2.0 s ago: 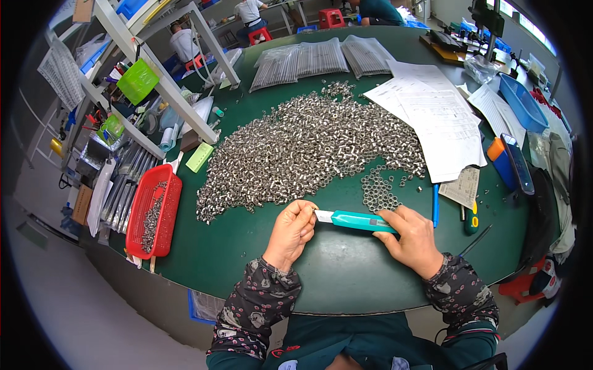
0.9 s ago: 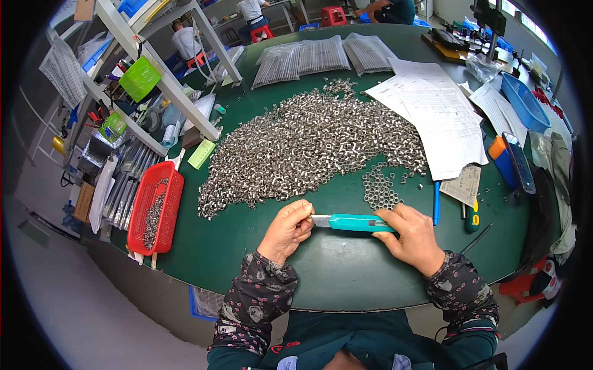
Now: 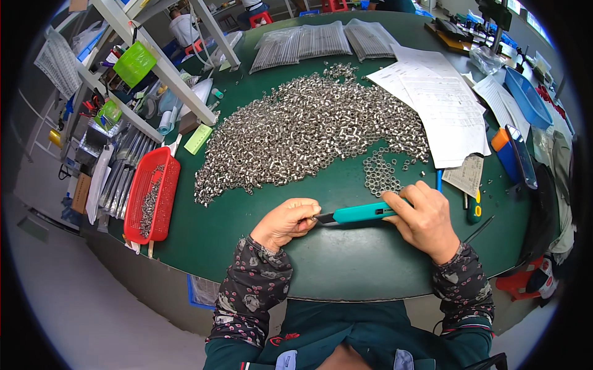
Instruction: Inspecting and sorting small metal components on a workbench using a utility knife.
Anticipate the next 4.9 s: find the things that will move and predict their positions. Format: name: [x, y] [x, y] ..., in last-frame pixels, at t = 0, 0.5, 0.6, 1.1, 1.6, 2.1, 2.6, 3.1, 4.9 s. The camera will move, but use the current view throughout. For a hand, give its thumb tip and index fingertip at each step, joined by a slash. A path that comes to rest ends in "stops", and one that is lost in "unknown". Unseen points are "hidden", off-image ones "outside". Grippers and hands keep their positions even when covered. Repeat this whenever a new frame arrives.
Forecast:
teal utility knife: [361, 213] [365, 208] [364, 203] [359, 206] [358, 208] [359, 204] [362, 201] [367, 195] [360, 206]
small metal ring: [316, 216] [320, 212] [316, 204] [311, 190] [312, 194] [313, 193] [316, 192] [305, 182] [316, 189]
left hand: [317, 206]/[311, 219] [319, 201]/[317, 214] [311, 192]/[313, 204] [306, 187]/[308, 183] [309, 191]/[313, 187] [308, 191]/[315, 188] [309, 189]/[316, 189] [295, 180]/[304, 181] [313, 191]/[316, 183]
right hand: [392, 217]/[389, 196] [402, 206]/[393, 191] [397, 208]/[393, 189] [377, 223]/[380, 206] [377, 223]/[379, 207] [381, 218]/[385, 198] [385, 213]/[388, 194] [391, 213]/[391, 189] [378, 224]/[379, 210]

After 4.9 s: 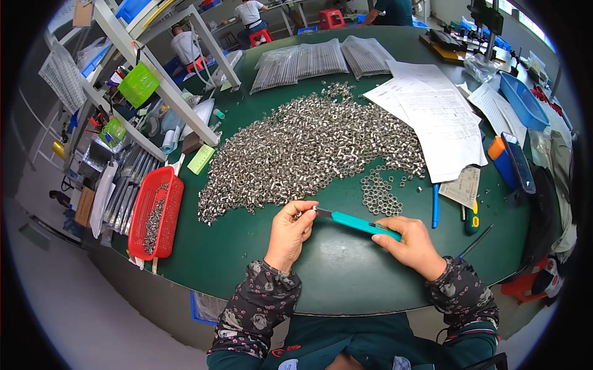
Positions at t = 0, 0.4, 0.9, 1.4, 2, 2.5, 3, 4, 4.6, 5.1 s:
teal utility knife: [359, 224] [358, 221] [361, 216] [357, 225] [364, 213] [358, 222] [358, 225] [360, 223] [367, 200] [390, 179]
right hand: [376, 240]/[377, 226] [378, 236]/[382, 220] [379, 235]/[384, 218] [376, 239]/[379, 223] [381, 232]/[387, 213] [375, 239]/[379, 223] [375, 241]/[377, 227] [379, 238]/[383, 221] [393, 225]/[389, 211] [402, 209]/[405, 191]

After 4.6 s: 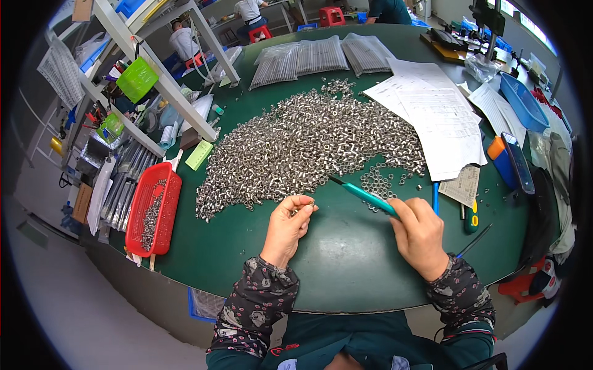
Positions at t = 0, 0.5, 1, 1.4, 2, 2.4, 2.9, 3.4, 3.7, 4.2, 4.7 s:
teal utility knife: [368, 197] [391, 176] [383, 180] [383, 182] [360, 216] [358, 219] [359, 219] [359, 219] [359, 219] [358, 221] [358, 224]
small metal ring: [313, 205] [326, 203] hidden hidden hidden hidden hidden hidden hidden hidden hidden
small metal ring: hidden hidden hidden [325, 194] [313, 193] [316, 201] [316, 203] [316, 205] [316, 205] [314, 209] [311, 218]
left hand: [311, 205]/[311, 199] [318, 202]/[322, 199] [357, 203]/[351, 193] [323, 194]/[324, 192] [307, 195]/[312, 189] [311, 199]/[315, 195] [311, 198]/[316, 200] [310, 197]/[317, 203] [310, 197]/[316, 205] [309, 196]/[313, 210] [313, 204]/[304, 223]
right hand: [394, 222]/[389, 208] [403, 207]/[406, 188] [397, 211]/[401, 191] [389, 216]/[393, 204] [379, 231]/[376, 216] [376, 234]/[374, 222] [378, 232]/[378, 218] [378, 233]/[381, 216] [379, 233]/[381, 215] stops

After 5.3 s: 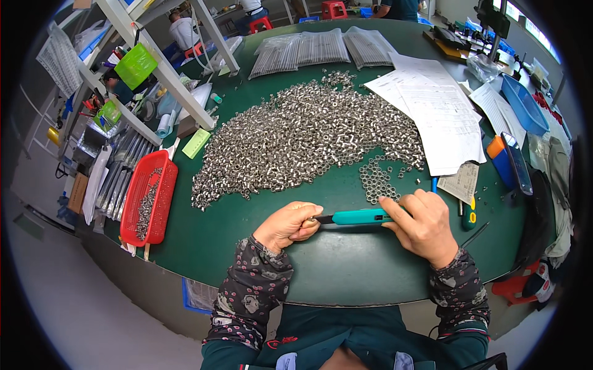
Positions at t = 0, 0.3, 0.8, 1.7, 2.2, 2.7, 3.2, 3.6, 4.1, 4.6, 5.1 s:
teal utility knife: [359, 216] [368, 204] [360, 213] [360, 211] [356, 214] [364, 202] [361, 208] [358, 213] [358, 213] [359, 209] [362, 208]
small metal ring: [314, 218] [312, 193] [316, 195] [309, 187] [315, 192] [310, 188] [313, 190] stops
left hand: [320, 207]/[306, 220] [308, 190]/[314, 201] [311, 195]/[312, 190] [304, 187]/[311, 180] [310, 191]/[314, 188] [304, 187]/[312, 186] [309, 191]/[310, 184] [314, 193]/[315, 186] [310, 193]/[313, 186] [312, 195]/[315, 190] [311, 193]/[310, 188]
right hand: [390, 225]/[388, 201] [388, 224]/[391, 201] [378, 228]/[379, 211] [377, 228]/[380, 211] [375, 230]/[376, 218] [382, 222]/[388, 205] [377, 226]/[380, 210] [375, 229]/[376, 217] [378, 227]/[382, 213] [378, 225]/[385, 209] [379, 224]/[384, 208]

